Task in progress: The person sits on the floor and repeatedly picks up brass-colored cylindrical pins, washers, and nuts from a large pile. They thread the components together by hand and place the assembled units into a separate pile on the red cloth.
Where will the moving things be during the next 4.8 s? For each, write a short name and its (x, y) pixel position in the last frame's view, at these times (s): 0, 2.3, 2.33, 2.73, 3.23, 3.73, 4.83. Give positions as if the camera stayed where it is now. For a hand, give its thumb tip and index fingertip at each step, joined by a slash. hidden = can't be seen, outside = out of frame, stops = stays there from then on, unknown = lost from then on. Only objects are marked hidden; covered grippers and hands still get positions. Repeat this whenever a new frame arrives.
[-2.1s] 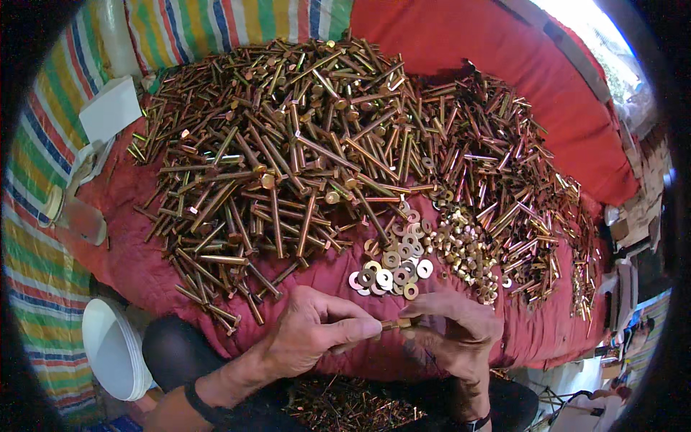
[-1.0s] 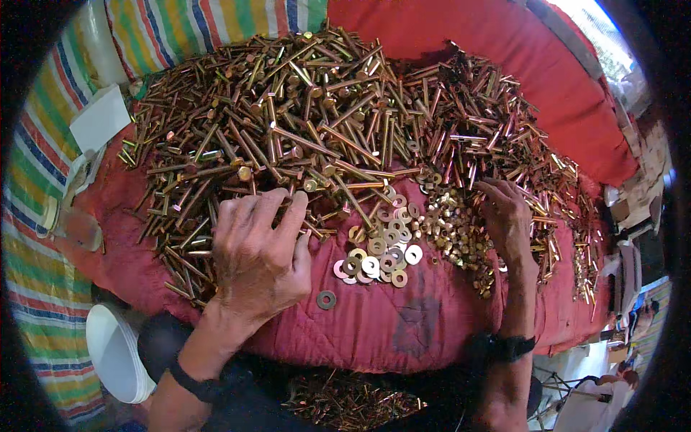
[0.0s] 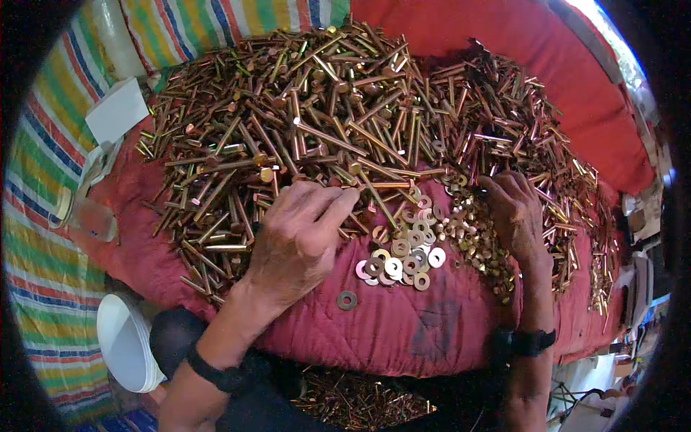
brass hex bolt: hidden (383, 324) (387, 328) (352, 341) (389, 321) (363, 324) (376, 327)
left hand: (329, 224)/(353, 202) (379, 322)/(380, 317) (379, 324)/(380, 320) (376, 290)/(396, 318) (392, 321)/(391, 319) (375, 314)/(379, 326) (379, 322)/(380, 328)
right hand: (499, 198)/(491, 178) (419, 342)/(413, 306) (418, 349)/(411, 312) (382, 351)/(383, 331) (450, 269)/(454, 257) (408, 340)/(409, 318) (408, 336)/(418, 315)

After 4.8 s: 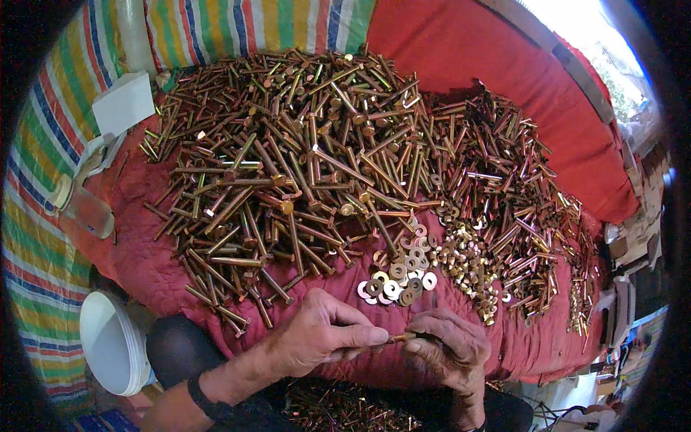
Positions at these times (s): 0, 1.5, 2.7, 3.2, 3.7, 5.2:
brass hex bolt: (380, 226) (380, 226) hidden hidden (412, 216) (387, 311)
flat brass washer: hidden hidden hidden hidden (426, 277) (422, 305)
left hand: (379, 337)/(378, 343) (382, 333)/(383, 339) (374, 225)/(386, 207) (392, 232)/(392, 215) (408, 228)/(405, 216) (375, 318)/(377, 310)
right hand: (404, 350)/(414, 331) (398, 341)/(410, 323) (502, 252)/(495, 230) (506, 233)/(504, 223) (430, 279)/(440, 287) (485, 269)/(465, 279)

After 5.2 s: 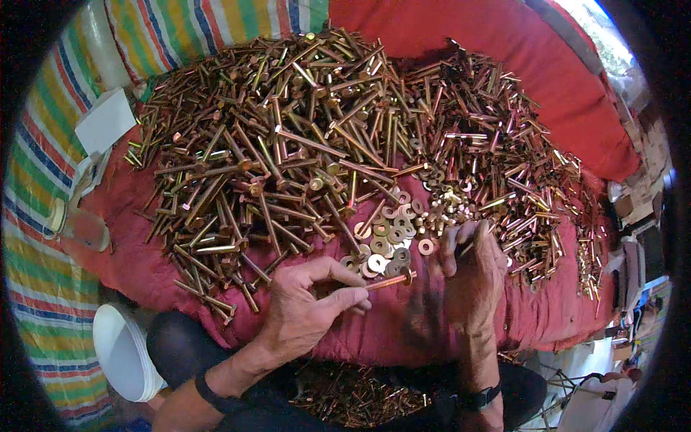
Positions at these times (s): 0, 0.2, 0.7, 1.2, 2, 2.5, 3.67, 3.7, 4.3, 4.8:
brass hex bolt: (373, 286) (384, 290) (370, 283) (369, 285) (380, 267) (376, 305) (354, 299) stops
flat brass washer: (409, 276) (418, 279) (400, 271) (388, 279) hidden hidden hidden hidden hidden hidden
brass cylindrical sleeve: (466, 248) (437, 258) (437, 259) (439, 252) (383, 262) hidden hidden hidden hidden hidden
left hand: (361, 294)/(362, 286) (369, 296)/(368, 292) (349, 289)/(350, 284) (334, 281)/(345, 283) (383, 286)/(382, 267) (383, 313)/(381, 295) (353, 299)/(354, 307) (352, 300)/(354, 309) (361, 307)/(358, 300) (359, 305)/(363, 299)
right hand: (474, 232)/(453, 245) (478, 230)/(449, 238) (465, 224)/(434, 236) (414, 254)/(432, 225) (437, 233)/(435, 231) (420, 237)/(428, 226) (385, 305)/(387, 283) (383, 307)/(385, 286) (415, 258)/(401, 285) (386, 309)/(395, 287)

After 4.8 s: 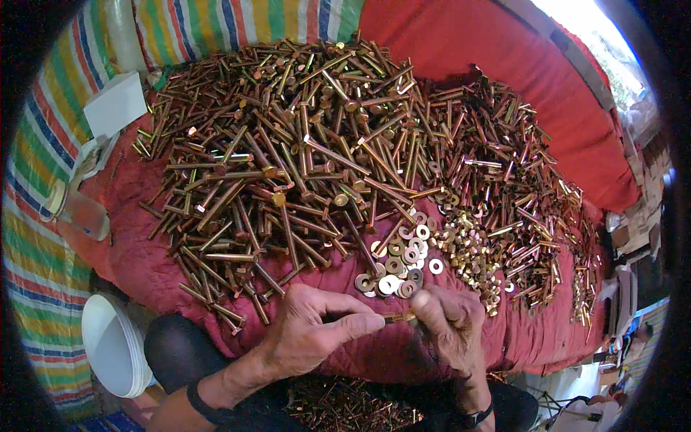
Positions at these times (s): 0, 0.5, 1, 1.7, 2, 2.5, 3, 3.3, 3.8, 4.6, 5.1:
brass hex bolt: (373, 319) (375, 317) (372, 314) (363, 350) stops
brass hex bolt: hidden hidden hidden (347, 248) (349, 250) (352, 255) (314, 268) (376, 290) (380, 300) (371, 290) (373, 307)
flat brass washer: (435, 266) (435, 266) (435, 266) (435, 266) (435, 266) (435, 266) (421, 273) (412, 277) (385, 296) (367, 289) (372, 307)
brass cylindrical sleeve: hidden hidden hidden hidden hidden hidden hidden hidden (441, 288) (429, 276) (423, 301)
small brass nut: (411, 315) (407, 313) (399, 310) (390, 367) stops
left hand: (375, 323)/(378, 317) (377, 317)/(377, 317) (371, 314)/(368, 319) (346, 266)/(355, 247) (342, 262)/(360, 245) (340, 253)/(352, 235) (305, 281)/(307, 268) (360, 301)/(365, 289) (369, 309)/(372, 296) (351, 297)/(357, 287) (353, 312)/(359, 301)
right hand: (398, 327)/(407, 306) (401, 315)/(414, 286) (389, 322)/(401, 303) (499, 217)/(493, 194) (486, 205)/(480, 186) (488, 228)/(487, 221) (444, 269)/(448, 266) (422, 287)/(422, 284) (457, 283)/(429, 277) (433, 289)/(436, 265) (431, 321)/(419, 288)

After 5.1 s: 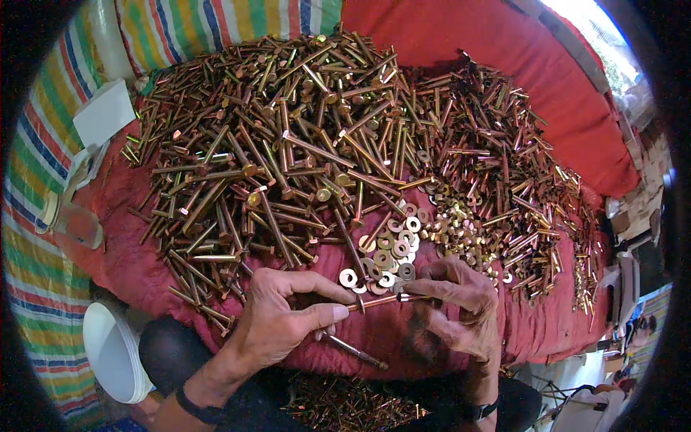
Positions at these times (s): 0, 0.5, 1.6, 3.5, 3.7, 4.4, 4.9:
brass hex bolt: (362, 305) (363, 309) (362, 321) (349, 311) stops
left hand: (341, 310)/(348, 299) (341, 315)/(346, 307) (371, 322)/(376, 316) (356, 313)/(352, 312) (358, 315)/(358, 311) (361, 316)/(360, 307) (357, 315)/(359, 312)
right hand: (425, 316)/(410, 282) (418, 317)/(408, 286) (425, 244)/(425, 235) (386, 317)/(383, 298) (384, 317)/(386, 295) (393, 306)/(407, 295) (384, 316)/(390, 281)

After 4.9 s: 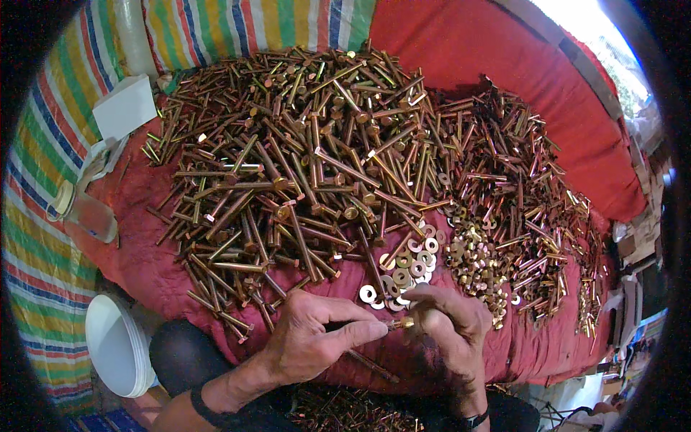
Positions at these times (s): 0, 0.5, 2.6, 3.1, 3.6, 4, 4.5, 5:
brass hex bolt: (371, 262) (371, 262) (361, 301) (373, 310) (380, 311) (369, 302) (373, 319) (373, 334)
flat brass washer: hidden hidden hidden (424, 278) (410, 299) (378, 299) (378, 318) (384, 333)
brass cylindrical sleeve: hidden hidden hidden hidden (459, 304) (436, 305) (417, 309) (416, 326)
left hand: (376, 330)/(377, 327) (374, 329)/(375, 326) (372, 308)/(373, 295) (371, 314)/(369, 306) (378, 314)/(376, 309) (367, 307)/(364, 302) (369, 321)/(364, 315) (371, 334)/(373, 324)
right hand: (400, 332)/(409, 299) (395, 334)/(402, 311) (427, 278)/(433, 270) (435, 286)/(436, 269) (416, 298)/(423, 285) (414, 313)/(420, 282) (412, 322)/(409, 298) (404, 346)/(403, 320)

